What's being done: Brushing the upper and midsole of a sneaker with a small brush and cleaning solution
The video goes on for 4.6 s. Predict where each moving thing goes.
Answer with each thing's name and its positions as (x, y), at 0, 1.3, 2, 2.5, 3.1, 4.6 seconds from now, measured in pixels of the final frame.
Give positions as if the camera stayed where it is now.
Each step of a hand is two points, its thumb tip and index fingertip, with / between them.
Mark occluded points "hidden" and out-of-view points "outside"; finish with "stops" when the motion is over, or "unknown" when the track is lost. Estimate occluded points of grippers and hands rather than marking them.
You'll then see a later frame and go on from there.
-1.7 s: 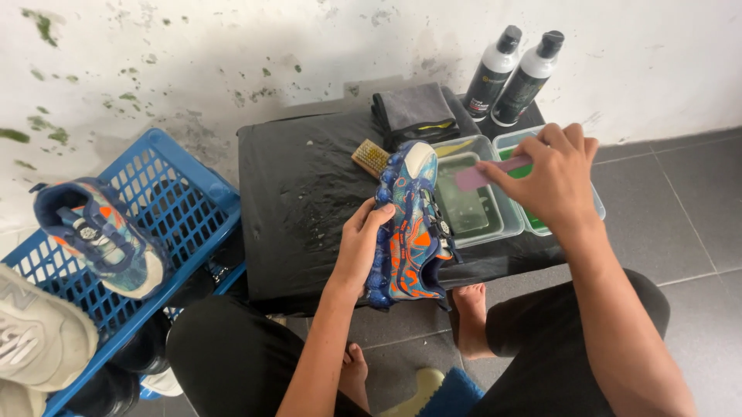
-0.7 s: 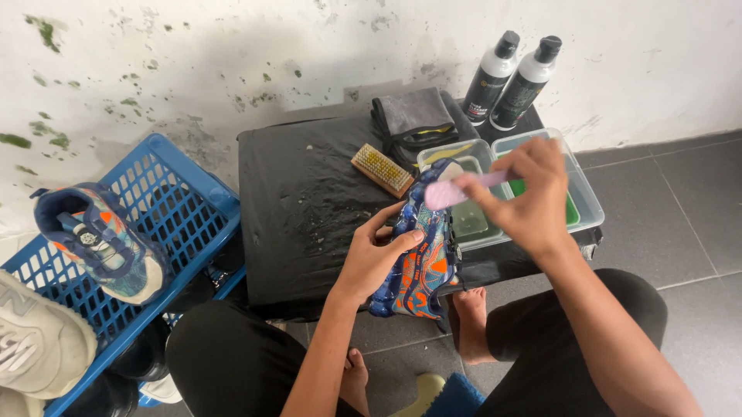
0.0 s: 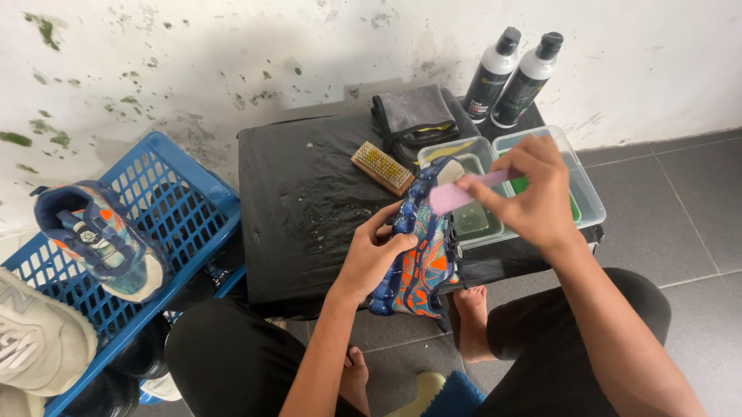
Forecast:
small pink brush: (470, 188) (444, 259) (463, 218) (449, 257) (462, 228) (443, 269)
right hand: (464, 181)/(494, 179) (431, 262)/(459, 239) (454, 211)/(486, 199) (439, 253)/(467, 233) (452, 224)/(484, 204) (428, 270)/(459, 245)

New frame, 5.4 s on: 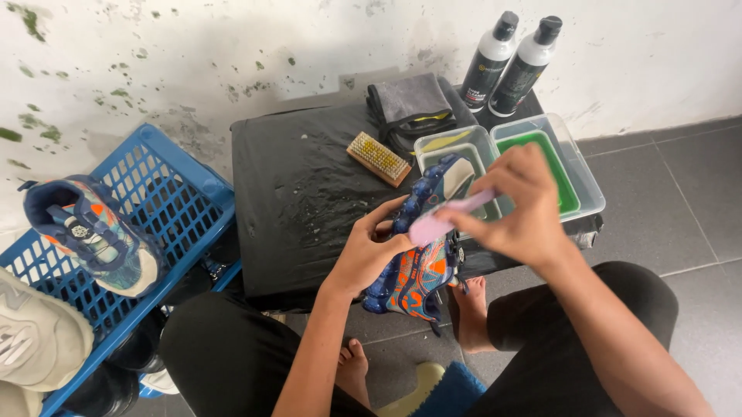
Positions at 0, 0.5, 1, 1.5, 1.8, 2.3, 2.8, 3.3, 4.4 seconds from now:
blue and orange patterned sneaker: (417, 243) (415, 242) (416, 234) (413, 233) (412, 233) (412, 234) (414, 236) (415, 238) (413, 226)
small pink brush: (448, 217) (450, 205) (456, 221) (467, 220) (454, 238) (469, 208) (468, 198) (462, 198) (495, 154)
left hand: (416, 240)/(414, 198) (417, 240)/(411, 196) (415, 235)/(408, 194) (408, 234)/(402, 193) (407, 235)/(403, 193) (407, 236)/(405, 195) (412, 239)/(407, 194) (415, 241)/(408, 195) (393, 226)/(400, 206)
right hand: (442, 206)/(476, 194) (447, 193)/(479, 181) (447, 212)/(479, 197) (457, 211)/(493, 199) (444, 231)/(475, 207) (459, 200)/(491, 188) (459, 191)/(494, 179) (458, 186)/(489, 178) (505, 136)/(508, 176)

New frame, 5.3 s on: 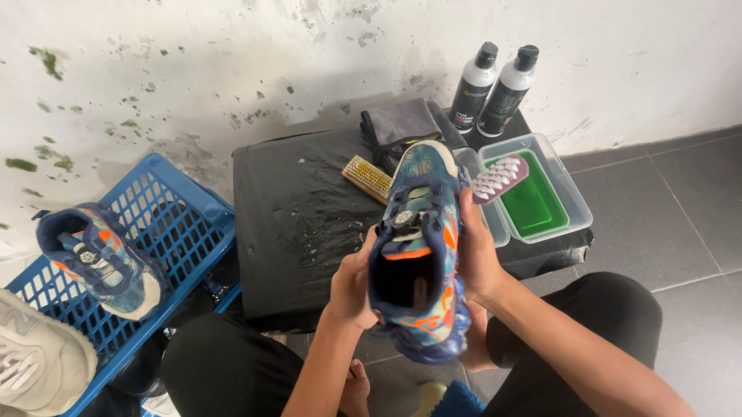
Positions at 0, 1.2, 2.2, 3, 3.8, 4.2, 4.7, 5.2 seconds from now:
blue and orange patterned sneaker: (419, 247) (386, 229) (384, 252) (393, 262) (393, 262) (390, 256) stops
small pink brush: (494, 183) (473, 174) (498, 189) (435, 237) (442, 222) (447, 214) (436, 225) (424, 247)
left hand: (366, 250)/(394, 226) (356, 243)/(359, 220) (367, 250)/(357, 234) (375, 263)/(368, 246) (378, 266)/(371, 245) (374, 249)/(367, 244) (376, 248)/(370, 245) (381, 251)/(369, 248)
right hand: (477, 183)/(417, 193) (481, 167)/(512, 204) (497, 180)/(515, 189) (429, 226)/(466, 227) (439, 209)/(474, 216) (442, 202)/(480, 208) (435, 213)/(467, 215) (416, 236)/(453, 240)

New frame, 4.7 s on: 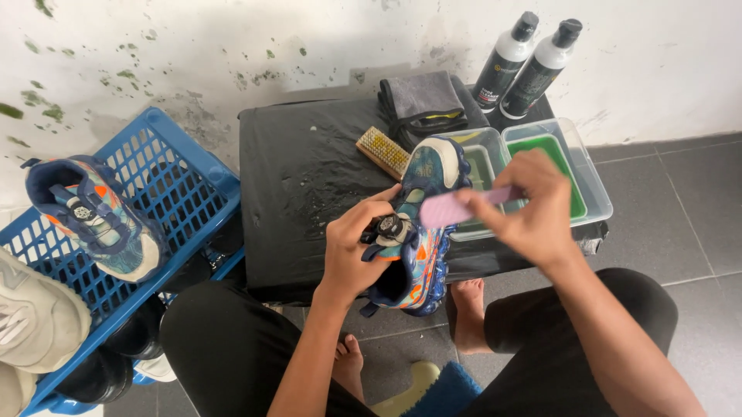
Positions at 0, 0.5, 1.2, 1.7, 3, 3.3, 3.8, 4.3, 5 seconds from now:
blue and orange patterned sneaker: (414, 228) (417, 228) (416, 228) (414, 225) (412, 222) (410, 219) (407, 217) (402, 217) (405, 226)
small pink brush: (464, 205) (450, 226) (482, 189) (463, 210) (454, 205) (470, 188) (442, 223) (421, 258) (436, 247)
left hand: (402, 223)/(397, 219) (407, 227)/(397, 223) (403, 224)/(393, 222) (409, 225)/(397, 226) (401, 221)/(396, 222) (398, 218)/(395, 219) (394, 213)/(382, 215) (393, 214)/(377, 210) (395, 220)/(382, 216)
right hand: (464, 192)/(497, 196) (443, 215)/(481, 221) (480, 174)/(519, 194) (461, 196)/(500, 213) (452, 193)/(491, 211) (469, 173)/(504, 199) (437, 212)/(470, 236) (421, 244)/(459, 246) (430, 232)/(467, 229)

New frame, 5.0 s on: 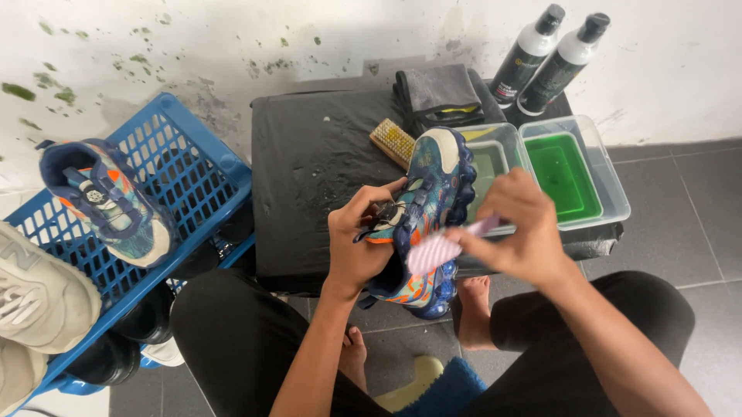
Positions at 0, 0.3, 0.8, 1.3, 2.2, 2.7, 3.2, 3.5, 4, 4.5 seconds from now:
blue and orange patterned sneaker: (420, 222) (422, 223) (414, 216) (411, 218) (419, 236) (425, 237) (425, 239) (428, 245) (428, 248) (429, 254)
small pink brush: (450, 244) (440, 268) (510, 175) (506, 182) (487, 200) (473, 234) (492, 206) (480, 232) (490, 224) (521, 201)
left hand: (409, 215)/(396, 211) (411, 212)/(396, 210) (400, 219)/(389, 199) (392, 210)/(385, 201) (408, 234)/(396, 217) (409, 235)/(400, 219) (412, 239)/(401, 219) (414, 241)/(405, 226) (415, 244)/(406, 227) (424, 235)/(411, 232)
right hand: (444, 229)/(483, 226) (431, 256)/(470, 247) (511, 164)/(548, 179) (502, 171)/(541, 183) (487, 188)/(515, 199) (472, 221)/(510, 222) (493, 193)/(526, 197) (477, 221)/(513, 217) (490, 214)/(524, 207) (517, 190)/(563, 184)

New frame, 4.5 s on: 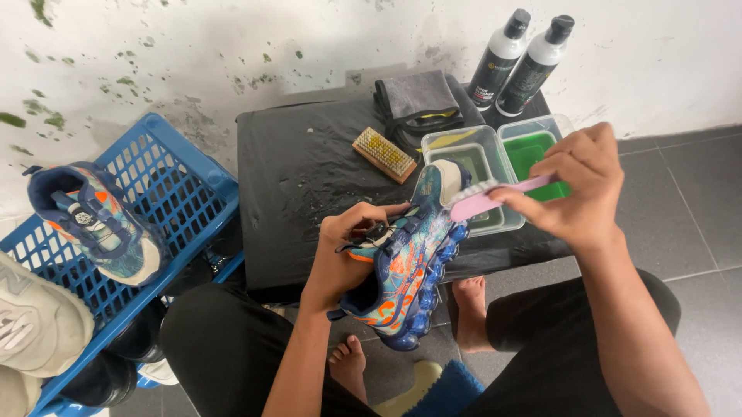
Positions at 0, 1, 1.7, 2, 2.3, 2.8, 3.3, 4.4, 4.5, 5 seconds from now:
blue and orange patterned sneaker: (406, 255) (414, 250) (412, 241) (413, 244) (413, 241) (412, 239) (411, 238) (407, 238) (410, 238) (413, 242)
small pink brush: (496, 198) (489, 204) (430, 266) (440, 249) (447, 231) (434, 246) (467, 198) (462, 200) (476, 183) (455, 216)
right hand: (491, 188)/(535, 179) (483, 197)/(521, 186) (420, 261)/(460, 242) (437, 244)/(472, 225) (440, 221)/(479, 211) (428, 237)/(467, 223) (464, 185)/(500, 188) (460, 185)/(493, 188) (476, 172)/(511, 180) (451, 206)/(483, 206)

